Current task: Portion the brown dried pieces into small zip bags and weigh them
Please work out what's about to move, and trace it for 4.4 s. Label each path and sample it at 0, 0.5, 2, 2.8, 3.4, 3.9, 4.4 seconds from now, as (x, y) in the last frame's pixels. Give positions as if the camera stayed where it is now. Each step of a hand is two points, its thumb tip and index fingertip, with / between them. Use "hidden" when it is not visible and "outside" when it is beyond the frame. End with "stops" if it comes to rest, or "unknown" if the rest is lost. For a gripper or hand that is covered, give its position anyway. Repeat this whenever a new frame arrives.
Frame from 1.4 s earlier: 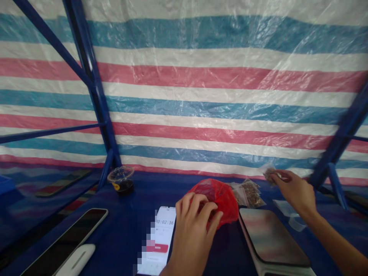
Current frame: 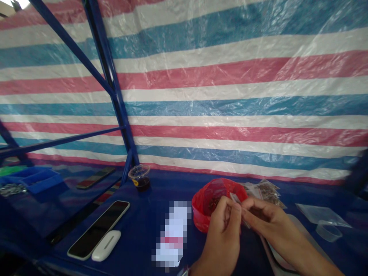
red plastic bag of dried pieces: (215, 201) (215, 201) (220, 206) (220, 207) (223, 206) stops
small clear zip bag: (236, 207) (233, 200) (221, 197) (219, 196) (225, 193) stops
left hand: (238, 200)/(239, 217) (234, 199)/(236, 212) (204, 202)/(206, 195) (201, 206)/(215, 196) (202, 208)/(215, 196) (220, 211)/(214, 187) (220, 205)/(217, 200)
right hand: (235, 212)/(239, 222) (231, 208)/(238, 217) (228, 192)/(225, 186) (225, 193)/(227, 192) (230, 192)/(232, 192) (228, 195)/(231, 200) (226, 195)/(226, 194)

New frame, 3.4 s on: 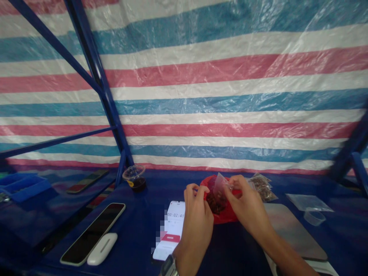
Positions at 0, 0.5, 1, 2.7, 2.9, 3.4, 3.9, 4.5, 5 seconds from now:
small clear zip bag: (220, 189) (217, 191) (217, 191) (309, 205) stops
small clear zip bag: (260, 185) (260, 185) (260, 185) (260, 185) (260, 185) (246, 181) (236, 196) (229, 200) (229, 203)
left hand: (199, 204)/(211, 192) (216, 206)/(209, 183) (216, 201)/(213, 196) (208, 194)/(206, 183) (212, 195)/(209, 186) (224, 196)/(226, 191) (232, 192)/(229, 201) (239, 196)/(229, 208) (233, 199)/(235, 210)
right hand: (225, 187)/(227, 187) (223, 190)/(226, 195) (221, 191)/(221, 189) unknown

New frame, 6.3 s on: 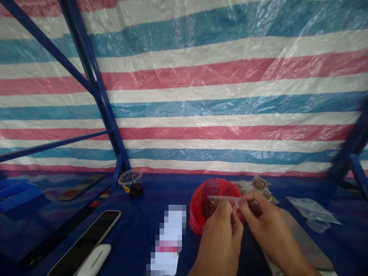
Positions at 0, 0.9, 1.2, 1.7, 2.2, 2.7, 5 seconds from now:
red plastic bag of dried pieces: (213, 202) (213, 202) (213, 202) (222, 211) (224, 212) (223, 212) (223, 207)
small clear zip bag: (228, 205) (216, 201) (212, 189) (218, 190) (219, 189) (216, 190) (310, 205)
left hand: (231, 213)/(235, 221) (212, 186)/(219, 190) (196, 186)/(200, 184) (200, 221)/(207, 193) (206, 212)/(213, 193) (202, 210)/(212, 194) (209, 200)/(207, 187)
right hand: (240, 199)/(240, 206) (218, 186)/(212, 194) (219, 181)/(219, 182) (219, 183)/(217, 183) (223, 186)/(218, 182) (223, 188)/(217, 181) unknown

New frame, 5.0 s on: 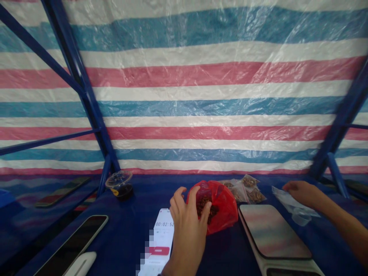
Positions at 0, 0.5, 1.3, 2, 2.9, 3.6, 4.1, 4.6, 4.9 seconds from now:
small clear zip bag: (249, 182) (251, 178) (214, 206) (219, 203) (205, 193) (202, 197) (209, 198) stops
left hand: (200, 200)/(199, 187) (206, 203)/(208, 193) (213, 198)/(213, 210) (213, 198)/(214, 208) (185, 220)/(196, 193) (185, 212)/(196, 195) (194, 202)/(201, 200) (200, 198)/(205, 198) (203, 195)/(206, 195)

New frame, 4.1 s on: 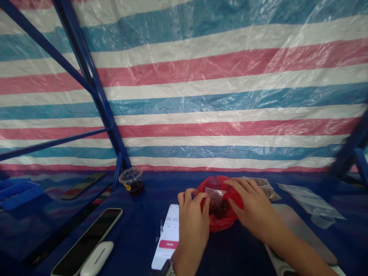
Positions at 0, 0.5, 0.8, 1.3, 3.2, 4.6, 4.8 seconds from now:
small clear zip bag: (215, 198) (215, 198) (215, 198) (222, 195) (311, 199) stops
small clear zip bag: (246, 183) (246, 183) (246, 183) (246, 183) (253, 189) (221, 198) (216, 199)
left hand: (203, 199)/(210, 197) (210, 195)/(215, 195) (212, 192)/(216, 192) (211, 195)/(219, 191) (209, 200)/(216, 200) (222, 195)/(226, 202) (219, 197)/(220, 205)
right hand: (230, 197)/(222, 182) (245, 181)/(237, 182) (236, 189)/(225, 181) (227, 194)/(220, 193) (253, 176)/(255, 187) (222, 198)/(221, 207) (223, 195)/(223, 203)

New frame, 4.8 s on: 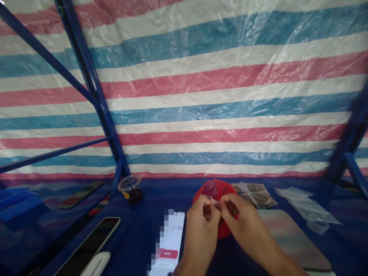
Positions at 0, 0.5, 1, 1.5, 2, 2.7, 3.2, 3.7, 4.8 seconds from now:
red plastic bag of dried pieces: (216, 205) (216, 205) (213, 212) (214, 212) (213, 214) (216, 214) (211, 213) (214, 212) (217, 212)
small clear zip bag: (213, 205) (212, 198) (215, 192) (212, 197) (209, 199) (208, 201) (210, 204) (216, 198) (215, 200)
left hand: (216, 203)/(217, 212) (206, 196)/(207, 204) (193, 223)/(196, 199) (187, 213)/(199, 200) (189, 212)/(201, 198) (199, 209)/(205, 201) (199, 204)/(207, 204) (201, 212)/(211, 195) (200, 204)/(208, 196)
right hand: (219, 202)/(219, 209) (216, 189)/(216, 190) (216, 189)/(215, 183) (213, 194)/(211, 191) (213, 188)/(208, 185) (211, 190)/(209, 182) (217, 200)/(210, 194) (216, 193)/(209, 192) (224, 190)/(221, 198)

